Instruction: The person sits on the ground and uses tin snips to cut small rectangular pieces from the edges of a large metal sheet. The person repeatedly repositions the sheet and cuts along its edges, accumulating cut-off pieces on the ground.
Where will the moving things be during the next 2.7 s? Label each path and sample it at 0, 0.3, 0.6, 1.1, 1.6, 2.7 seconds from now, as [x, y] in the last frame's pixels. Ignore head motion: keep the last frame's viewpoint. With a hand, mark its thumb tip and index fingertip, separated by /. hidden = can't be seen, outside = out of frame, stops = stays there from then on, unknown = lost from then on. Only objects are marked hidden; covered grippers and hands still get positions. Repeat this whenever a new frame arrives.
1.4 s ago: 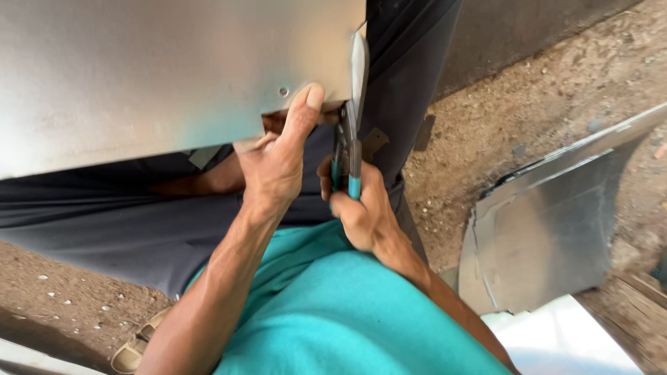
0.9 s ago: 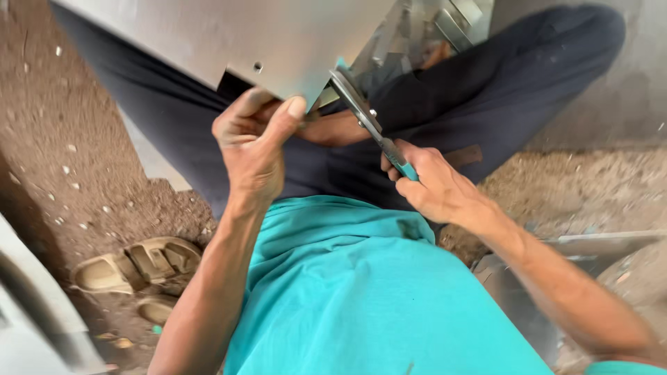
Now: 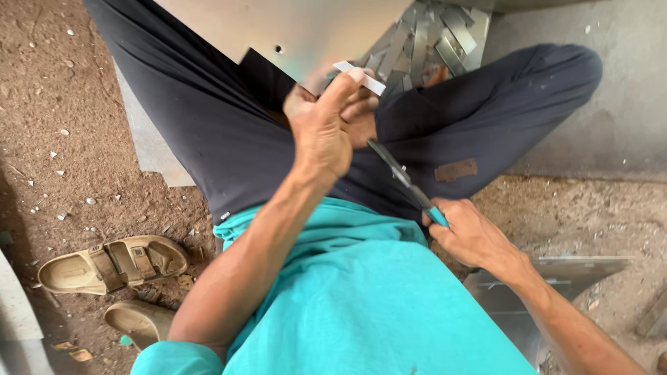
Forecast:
large metal sheet with punched holes: [287, 26] [274, 2] outside outside outside outside
tin snips with teal handles: [406, 181] [399, 197] [430, 207] stops
small rectangular metal strip: [360, 78] [338, 105] [338, 105] [338, 105] hidden hidden
small dark rectangular piece: [467, 195] [467, 195] [467, 195] [467, 195] [467, 195] [547, 161]
left hand: [358, 78]/[343, 68] [184, 2]/outside [437, 181]/[439, 173] unknown
right hand: [434, 226]/[431, 223] [438, 213]/[441, 199] [356, 191]/[352, 181] [528, 37]/[513, 39] [583, 182]/[591, 181] [587, 159]/[604, 149]

